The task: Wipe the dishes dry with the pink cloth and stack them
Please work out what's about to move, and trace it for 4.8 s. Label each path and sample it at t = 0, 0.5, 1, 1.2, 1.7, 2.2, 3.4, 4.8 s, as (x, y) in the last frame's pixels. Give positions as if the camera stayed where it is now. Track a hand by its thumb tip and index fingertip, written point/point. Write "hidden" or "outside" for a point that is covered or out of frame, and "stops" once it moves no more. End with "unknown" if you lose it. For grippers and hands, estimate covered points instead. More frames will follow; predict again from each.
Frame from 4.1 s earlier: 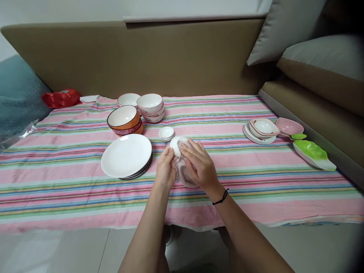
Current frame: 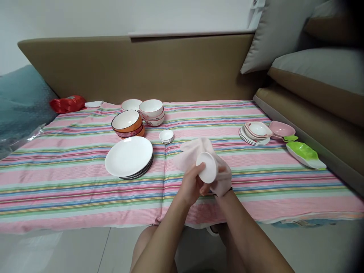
small white dish: (207, 167) (168, 151) (164, 149) (166, 150) (190, 157) (226, 140) (259, 128) (259, 128)
pink cloth: hidden hidden (221, 153) (201, 170) (208, 167) (208, 167) (208, 167) (200, 169)
small white dish: (166, 135) (166, 135) (166, 135) (166, 135) (166, 135) (166, 135) (166, 135) (173, 156)
left hand: (204, 162)/(210, 167) (170, 150)/(174, 153) (165, 149)/(170, 151) (169, 148)/(173, 150) (188, 154)/(190, 153) (192, 154)/(194, 151) (191, 156)/(194, 157) (164, 148)/(173, 147)

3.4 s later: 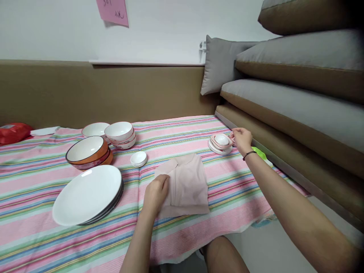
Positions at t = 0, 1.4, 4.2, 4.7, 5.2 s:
pink cloth: (183, 184) (176, 192) hidden hidden (179, 183)
small white dish: (138, 157) (148, 183) (159, 176) (156, 179) (156, 175)
left hand: (166, 179)/(170, 178) (135, 176)/(146, 174) (151, 171)/(160, 164) (143, 174)/(155, 166) (142, 172)/(153, 164)
right hand: (234, 130)/(231, 132) (176, 167)/(175, 166) unknown

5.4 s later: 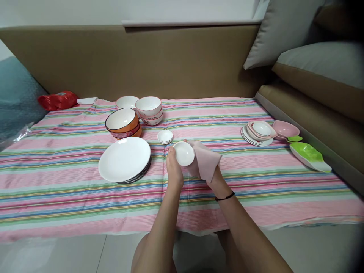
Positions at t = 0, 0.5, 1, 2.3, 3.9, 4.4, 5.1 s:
pink cloth: (204, 161) (205, 156) (198, 160) (192, 162) (196, 170) stops
small white dish: (184, 153) (186, 154) (190, 157) (199, 150) (206, 165) (208, 165) (204, 167)
left hand: (173, 147)/(183, 142) (177, 147)/(187, 142) (183, 148)/(193, 143) unknown
right hand: (201, 153)/(197, 153) (201, 154)/(202, 159) (198, 152)/(201, 164) (201, 149)/(200, 155) (208, 167)/(205, 168) (210, 168)/(207, 168) (209, 165)/(216, 179)

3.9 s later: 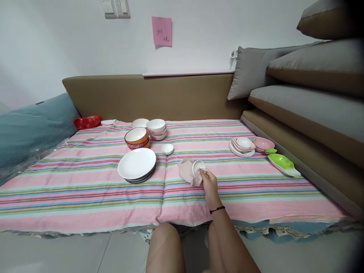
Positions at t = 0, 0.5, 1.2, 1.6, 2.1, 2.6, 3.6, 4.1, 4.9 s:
pink cloth: (191, 172) (192, 173) (192, 172) (192, 162) (192, 165) (192, 168) stops
small white dish: (198, 168) (200, 168) (196, 169) (197, 150) (194, 154) (188, 161) (188, 163) (188, 164) (191, 160)
right hand: (199, 169)/(198, 172) (201, 169)/(200, 171) (200, 167)/(205, 178) (199, 151)/(199, 154) (196, 153)/(197, 159) (192, 156)/(196, 165) (192, 158)/(194, 165) (192, 162)/(194, 166) (195, 158)/(200, 164)

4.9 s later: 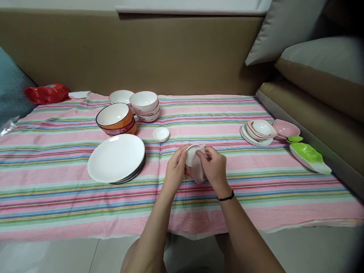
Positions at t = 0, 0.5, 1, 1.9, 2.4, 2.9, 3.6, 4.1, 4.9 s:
left hand: (190, 150)/(192, 146) (186, 149)/(184, 146) (190, 154)/(188, 148) (187, 152)/(184, 148) (187, 151)/(187, 147) (187, 152)/(190, 151) (189, 151)/(192, 150) (194, 160)/(192, 153) (187, 151)/(189, 152)
right hand: (199, 151)/(205, 160) (196, 150)/(203, 161) (196, 151)/(204, 161) (200, 148)/(201, 156) (196, 150)/(198, 146) (195, 151)/(198, 159) (197, 150)/(198, 153) (193, 151)/(195, 158) (195, 151)/(198, 159)

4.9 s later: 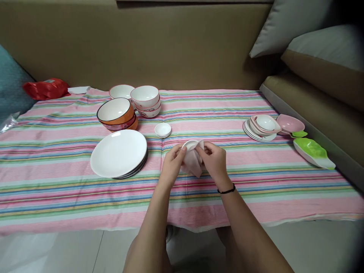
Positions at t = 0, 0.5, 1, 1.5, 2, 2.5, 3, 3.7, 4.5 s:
left hand: (189, 146)/(191, 147) (186, 145)/(188, 146) (192, 148)/(187, 143) (192, 148)/(187, 147) (190, 147)/(186, 147) (192, 147)/(189, 148) (190, 145)/(189, 145) (195, 152)/(192, 144) (196, 151)/(186, 142)
right hand: (197, 146)/(200, 154) (200, 145)/(197, 150) (197, 147)/(196, 150) (201, 142)/(204, 144) (197, 146)/(197, 147) (202, 142)/(204, 149) (202, 142)/(200, 149) (195, 146)/(195, 147) (200, 143)/(200, 148)

